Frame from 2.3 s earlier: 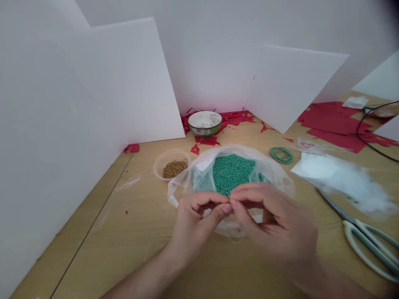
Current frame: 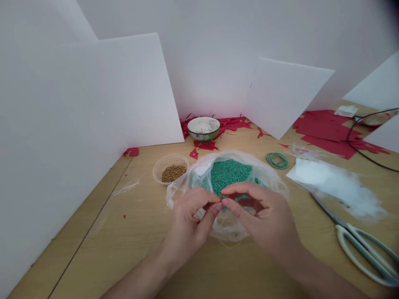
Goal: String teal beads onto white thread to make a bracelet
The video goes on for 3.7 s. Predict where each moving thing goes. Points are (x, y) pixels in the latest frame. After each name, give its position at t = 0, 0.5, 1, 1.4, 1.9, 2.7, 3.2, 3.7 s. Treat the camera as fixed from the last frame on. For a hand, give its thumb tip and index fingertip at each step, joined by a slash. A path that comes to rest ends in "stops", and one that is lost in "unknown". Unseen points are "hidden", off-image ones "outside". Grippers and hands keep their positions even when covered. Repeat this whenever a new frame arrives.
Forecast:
white thread: (228, 246) (225, 188) (214, 159) (208, 152) (198, 147) (184, 140) (176, 164) (213, 186)
thin beading needle: hidden (212, 180) (199, 132) (176, 114) (152, 99) (118, 84) hidden hidden
left hand: (220, 207)/(224, 210) (210, 183)/(211, 186) (197, 132)/(195, 136) (175, 113)/(171, 116) (151, 99)/(147, 101) (114, 83)/(114, 85) (108, 97)/(93, 110) (214, 185)/(216, 181)
right hand: (227, 200)/(224, 195) (235, 178)/(238, 184) (223, 186)/(217, 191) (229, 181)/(229, 194) (224, 179)/(224, 191) (221, 177)/(217, 187) (212, 180)/(211, 191) (210, 185)/(211, 199)

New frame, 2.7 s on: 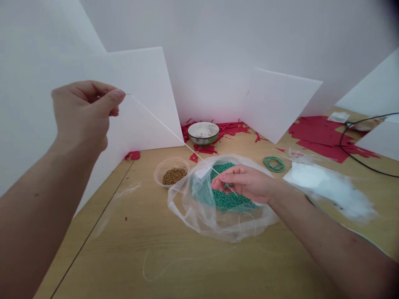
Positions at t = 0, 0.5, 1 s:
white thread: (186, 145) (178, 167) (212, 187)
left hand: (124, 93)/(124, 95) (119, 106)/(106, 117) (213, 186)/(216, 183)
right hand: (220, 179)/(216, 188) (211, 182)/(210, 192) (210, 186)/(211, 200)

